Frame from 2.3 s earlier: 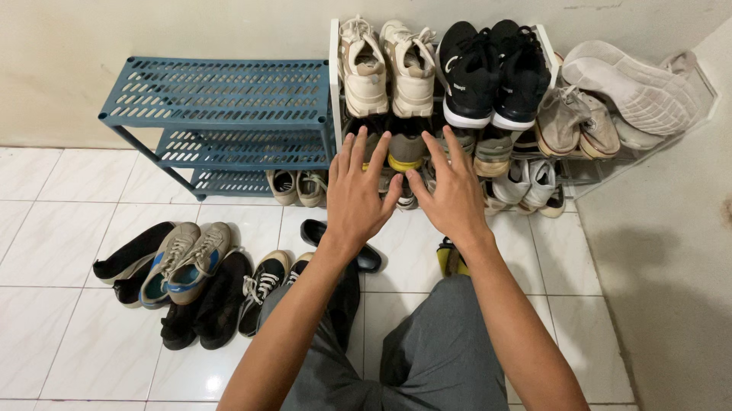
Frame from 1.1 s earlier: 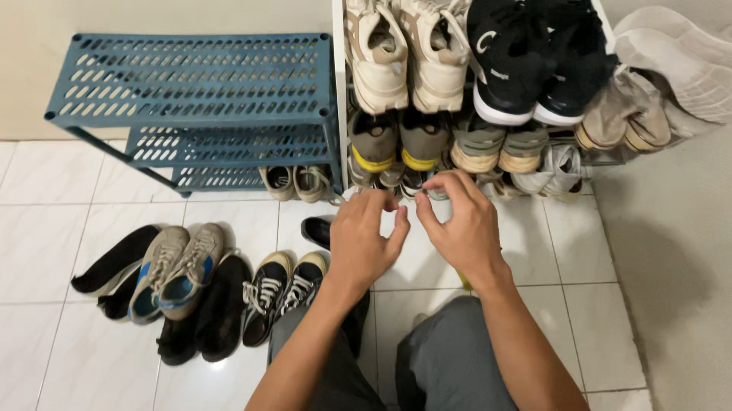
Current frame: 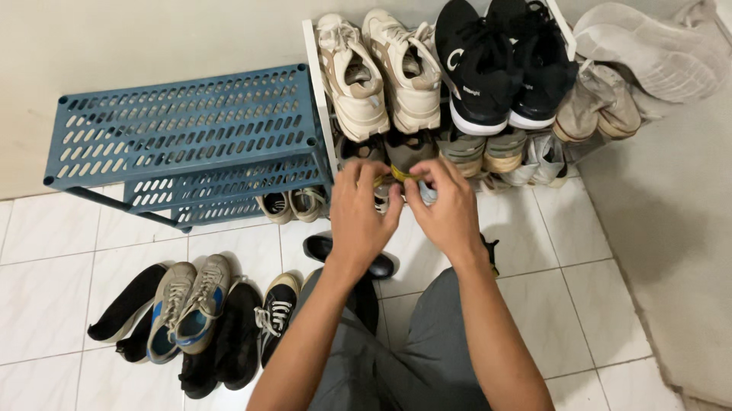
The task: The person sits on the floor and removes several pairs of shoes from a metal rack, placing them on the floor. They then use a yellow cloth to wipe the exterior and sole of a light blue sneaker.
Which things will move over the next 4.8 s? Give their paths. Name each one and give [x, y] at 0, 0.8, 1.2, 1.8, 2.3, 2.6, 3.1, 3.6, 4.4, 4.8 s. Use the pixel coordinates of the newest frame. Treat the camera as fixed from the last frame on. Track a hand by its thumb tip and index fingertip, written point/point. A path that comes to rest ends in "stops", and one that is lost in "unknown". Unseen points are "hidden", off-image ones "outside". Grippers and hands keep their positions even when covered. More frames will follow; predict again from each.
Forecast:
cream sneaker with tan stripes: [351, 78] [348, 70] [399, 105] [460, 222] [440, 267] [423, 284] [410, 301] [420, 296] stops
cream sneaker with tan stripes: [404, 71] [396, 64] [474, 113] [540, 244] [488, 285] [460, 298] [444, 313] stops
black leather loafer: [325, 249] [325, 249] [325, 249] [325, 249] [325, 249] [325, 249] [325, 249] [325, 249] [338, 278] [362, 300]
black leather loafer: [365, 304] [365, 304] [365, 304] [365, 304] [365, 304] [365, 304] [365, 304] [365, 304] [338, 330] [340, 336]
left hand: [395, 189]/[383, 171] [386, 118]/[365, 93] [419, 193]/[414, 178] [477, 315]/[465, 307] [450, 332]/[449, 323] [432, 340]/[430, 328] [413, 349]/[414, 340] [379, 379]/[374, 333] [341, 373]/[346, 342] [336, 375]/[344, 344]
right hand: [408, 181]/[416, 171] [396, 108]/[417, 86] [452, 176]/[495, 166] [512, 310]/[546, 328] [469, 328]/[495, 334] [443, 334]/[463, 325] [428, 348]/[441, 339] [375, 316]/[375, 291] [369, 326]/[383, 294] [374, 360]/[398, 326]

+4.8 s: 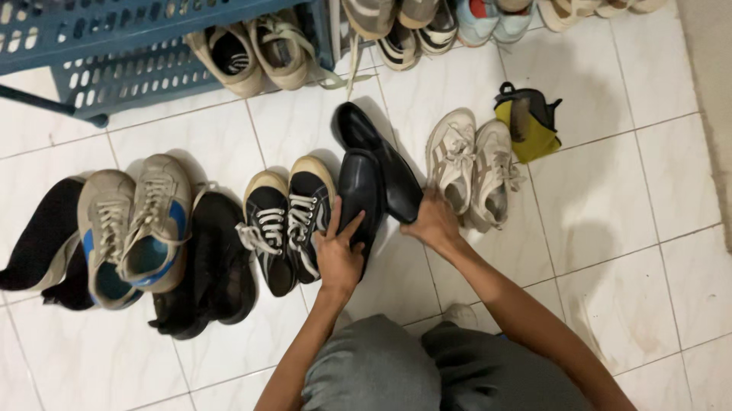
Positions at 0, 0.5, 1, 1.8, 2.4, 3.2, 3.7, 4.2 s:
black leather loafer: [380, 160] [384, 166] [326, 152] [328, 137] stops
black leather loafer: [359, 205] [362, 204] [272, 167] [271, 177] stops
black running shoe with white sole: hidden hidden hidden hidden outside outside outside [382, 144]
black running shoe with white sole: hidden hidden hidden hidden outside outside outside [427, 129]
left hand: [358, 250]/[365, 215] [378, 250]/[343, 211] [300, 206]/[249, 173] outside outside outside [591, 90]/[576, 50] [409, 202]/[384, 184]
right hand: [402, 229]/[429, 188] [391, 241]/[422, 213] [310, 221]/[347, 203] outside outside outside [616, 90]/[670, 64] [421, 190]/[431, 170]

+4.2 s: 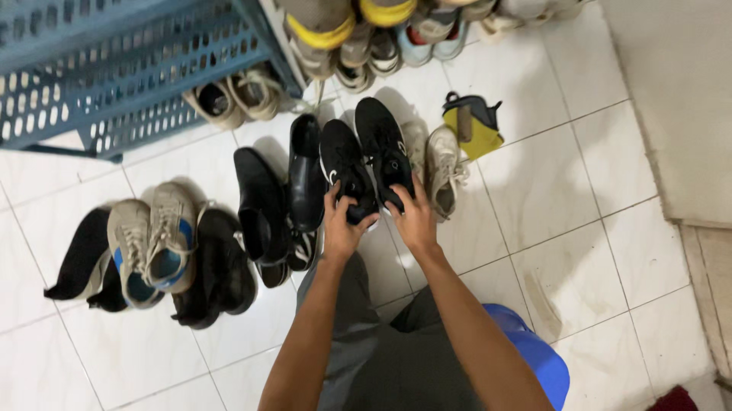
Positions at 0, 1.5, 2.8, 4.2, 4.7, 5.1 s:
black running shoe with white sole: [347, 169] [337, 186] stops
black running shoe with white sole: [384, 151] [368, 173] stops
gray shoe with yellow sole: [318, 21] outside [409, 177] [461, 207] [438, 231] [438, 231]
gray shoe with yellow sole: [387, 10] outside [457, 183] [490, 225] [469, 241] [469, 241]
left hand: [378, 217]/[354, 204] [329, 37]/outside [427, 244]/[402, 230] [446, 257]/[456, 243] [431, 80]/[420, 42] outside
right hand: [387, 204]/[393, 186] [361, 27]/outside [451, 246]/[470, 240] [474, 268]/[485, 259] [464, 100]/[481, 80] outside

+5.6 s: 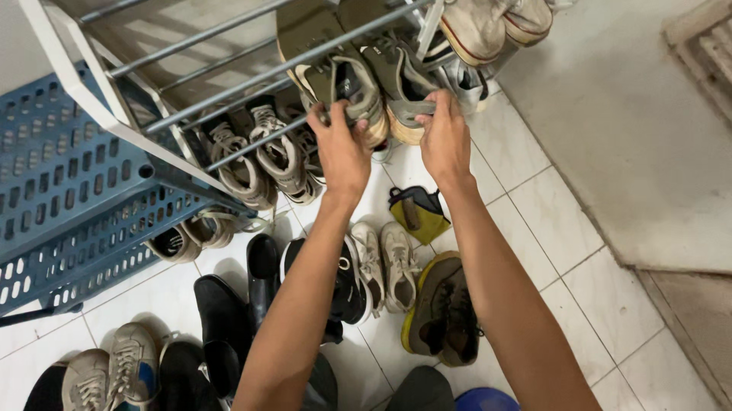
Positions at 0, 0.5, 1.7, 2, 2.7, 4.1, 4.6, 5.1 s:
olive green sneaker: [334, 71] [343, 75] [441, 267] [473, 239] [458, 250] [452, 256] stops
olive green sneaker: [395, 69] [430, 118] [495, 290] [517, 263] [505, 267] [486, 288] stops
gray and black high-top sneaker: [238, 163] [238, 163] [238, 163] [238, 163] [238, 163] [241, 175] [265, 215] [337, 293]
gray and black high-top sneaker: [279, 148] [279, 148] [279, 148] [279, 148] [279, 148] [275, 157] [304, 200] [385, 288]
left hand: [361, 121]/[345, 102] [377, 133]/[343, 120] [471, 355]/[452, 338] [494, 310]/[490, 291] [465, 314]/[471, 279] [258, 219]/[235, 210] [276, 282]/[258, 277] [345, 382]/[322, 379]
right hand: [424, 116]/[432, 98] [472, 195]/[485, 185] [506, 351]/[524, 349] [521, 311]/[534, 303] [495, 318]/[519, 298] [270, 209]/[276, 193] [300, 261]/[311, 251] [381, 367]/[392, 357]

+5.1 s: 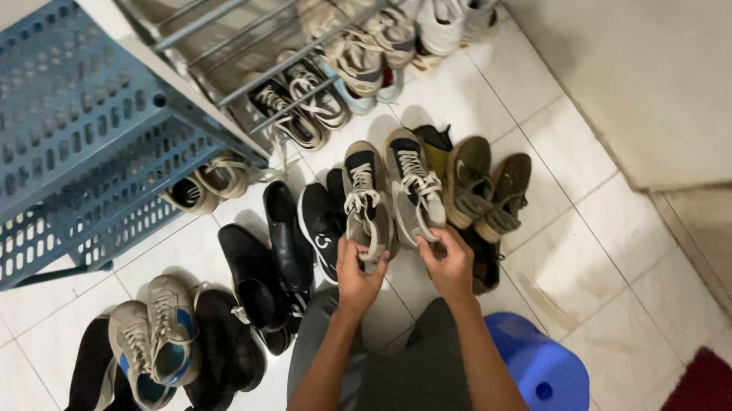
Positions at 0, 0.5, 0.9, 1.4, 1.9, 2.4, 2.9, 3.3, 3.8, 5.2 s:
gray and black high-top sneaker: [367, 200] [408, 230] [401, 242] [405, 260] [411, 257] [415, 239] stops
gray and black high-top sneaker: [414, 186] [456, 221] [443, 237] [442, 264] [449, 259] [443, 259] stops
beige sneaker with dark stripes: [347, 55] [347, 55] [347, 55] [347, 55] [347, 55] [347, 55] [347, 55] [349, 26] [353, 75] [305, 242]
beige sneaker with dark stripes: [387, 31] [387, 31] [387, 31] [387, 31] [387, 31] [387, 31] [387, 31] outside [396, 47] [329, 232]
left hand: [387, 254]/[366, 252] [420, 286]/[401, 285] [416, 297]/[397, 298] [405, 323]/[396, 313] [415, 306]/[400, 281] [393, 128]/[378, 97] [386, 56]/[370, 24] [387, 55]/[364, 37] [378, 94]/[354, 84] [332, 302]/[316, 300]
right hand: [420, 238]/[428, 230] [457, 281]/[467, 272] [436, 298]/[440, 288] [415, 323]/[424, 313] [431, 305]/[447, 286] [416, 125]/[427, 100] [403, 38]/outside [401, 40]/[406, 15] [404, 87]/[419, 87] [341, 289]/[350, 277]

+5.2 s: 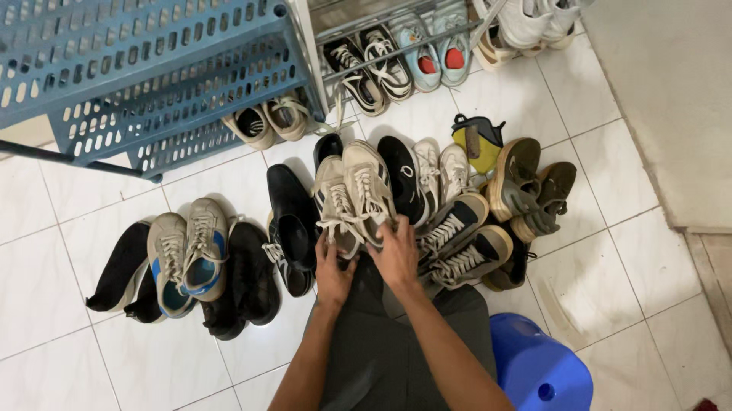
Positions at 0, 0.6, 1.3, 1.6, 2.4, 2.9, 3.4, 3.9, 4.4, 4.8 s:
beige sneaker with dark stripes: [336, 205] [324, 192] stops
black canvas sneaker with white laces: [356, 75] [356, 75] [356, 75] [349, 75] [395, 98] [414, 189] [411, 204] [419, 200] stops
black canvas sneaker with white laces: [385, 63] [385, 63] [385, 63] [384, 66] [441, 117] [458, 191] [454, 209] [460, 203] stops
left hand: [356, 256]/[342, 249] [358, 178]/[340, 156] [381, 106]/[371, 82] [378, 105]/[359, 90] [410, 120]/[390, 115] [430, 233]/[411, 232] [419, 258]/[409, 247] [431, 209]/[425, 192] [429, 115]/[422, 88] [427, 81]/[418, 44]
right hand: [369, 244]/[382, 234] [392, 171]/[409, 153] [392, 98]/[396, 62] [392, 95]/[397, 78] [447, 147]/[456, 149] [456, 237]/[468, 239] [440, 258]/[456, 260] [460, 207]/[473, 201] [459, 114]/[471, 93] [441, 78]/[454, 40]

